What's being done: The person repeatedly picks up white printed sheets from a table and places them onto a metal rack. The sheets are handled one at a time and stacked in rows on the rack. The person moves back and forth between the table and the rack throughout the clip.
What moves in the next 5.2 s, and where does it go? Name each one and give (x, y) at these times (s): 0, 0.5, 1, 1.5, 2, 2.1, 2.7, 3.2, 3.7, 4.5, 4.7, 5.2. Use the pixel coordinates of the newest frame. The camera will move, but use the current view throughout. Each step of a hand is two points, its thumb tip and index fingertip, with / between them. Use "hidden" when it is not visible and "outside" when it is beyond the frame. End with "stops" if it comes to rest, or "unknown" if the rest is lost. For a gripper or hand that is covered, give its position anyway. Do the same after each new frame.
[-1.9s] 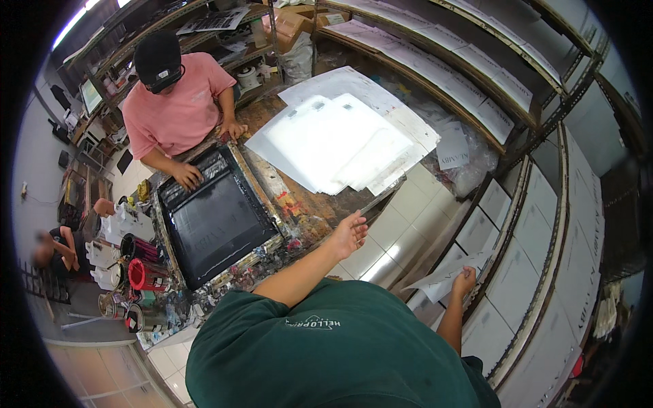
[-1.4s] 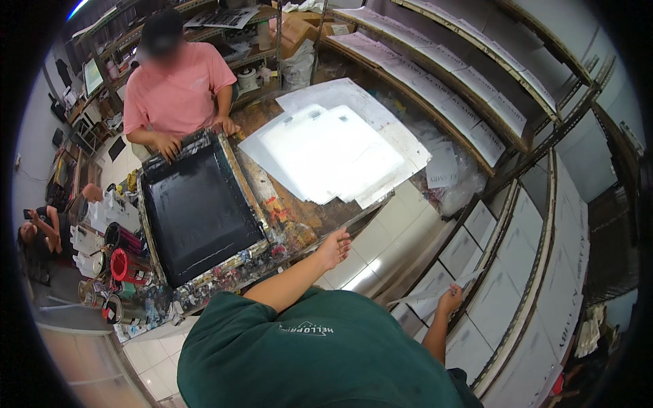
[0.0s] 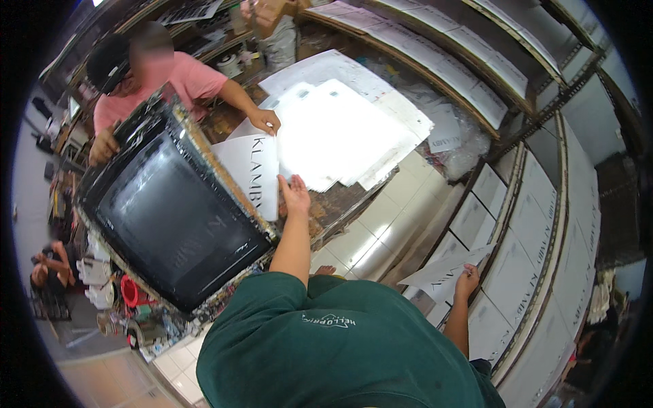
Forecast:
white KLAMBY printed sheet: (445, 273) (448, 289) (394, 403) outside outside (413, 406) (439, 385) stops
white KLAMBY printed sheet: (248, 173) (338, 142) (426, 227) (405, 283) (398, 283) (406, 281) (439, 261) (432, 244) (454, 222) (451, 235) (447, 238) (452, 234)
left hand: (278, 177)/(292, 176) (360, 150)/(373, 154) (412, 247)/(422, 248) (377, 271)/(383, 277) (376, 270)/(383, 276) (377, 267)/(384, 273) (408, 251)/(414, 261) (426, 257)/(425, 276) (386, 197)/(393, 207) (339, 184)/(341, 186) (335, 191)/(334, 192) (295, 192)/(300, 191)
right hand: (467, 273)/(467, 267) (458, 314)/(469, 305) outside outside outside outside (429, 280)/(438, 273) (451, 244)/(451, 242) (467, 233)/(467, 230) stops

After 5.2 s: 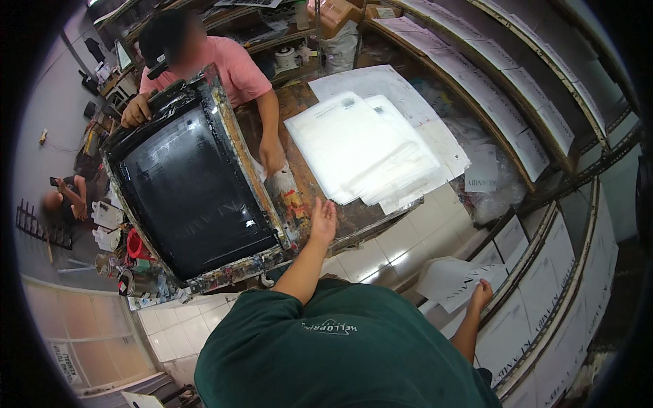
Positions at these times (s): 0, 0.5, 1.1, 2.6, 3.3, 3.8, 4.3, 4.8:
white KLAMBY printed sheet: (459, 283) (454, 291) (369, 397) outside outside outside outside hidden
white KLAMBY printed sheet: hidden (312, 151) (417, 249) (360, 341) (369, 321) (413, 283) (474, 250) (489, 218)
left hand: (317, 200)/(323, 200) (341, 159)/(347, 161) (412, 267)/(417, 264) (340, 324)/(346, 332) (371, 315)/(376, 324) (401, 296)/(403, 306) (386, 185)/(396, 196) (396, 160)/(408, 166)
right hand: (480, 285)/(481, 280) (470, 304)/(477, 298) outside outside (378, 348)/(391, 340) (437, 279)/(441, 276) (486, 240)/(490, 233) (506, 207)/(506, 203)

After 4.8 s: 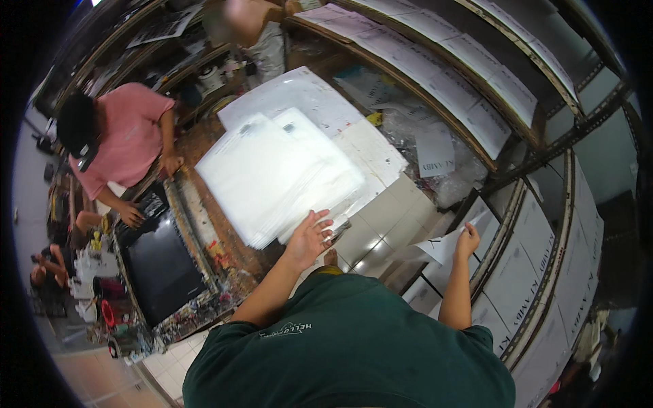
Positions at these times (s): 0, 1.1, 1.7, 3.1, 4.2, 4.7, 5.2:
white KLAMBY printed sheet: (446, 243) (438, 171) (430, 169) (449, 210) (479, 232) (479, 236) (479, 223)
white KLAMBY printed sheet: hidden (159, 215) (159, 215) (409, 115) (399, 194) (402, 187) (403, 187)
left hand: (311, 212)/(329, 213) (262, 191)/(267, 185) (222, 225)/(226, 222) (418, 105)/(413, 104) (395, 184)/(388, 189) stops
right hand: (466, 230)/(467, 224) (444, 172)/(442, 165) (451, 161)/(448, 154) (468, 234)/(469, 228) (504, 263)/(504, 263) (503, 269)/(504, 267) (495, 259)/(500, 259)

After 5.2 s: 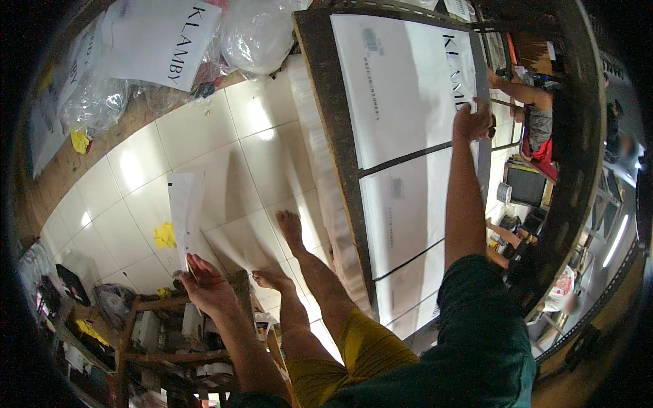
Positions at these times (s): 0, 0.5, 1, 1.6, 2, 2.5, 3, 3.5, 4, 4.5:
white KLAMBY printed sheet: (188, 214) (227, 230) hidden outside outside outside outside hidden (344, 366) (402, 206)
left hand: (181, 275)/(188, 259) (227, 288)/(239, 271) outside outside outside outside outside outside unknown
right hand: (468, 105)/(478, 99) (271, 296)/(259, 270) outside/(265, 403) (110, 291)/(63, 234) (85, 216)/(50, 143) (212, 190)/(111, 18) unknown

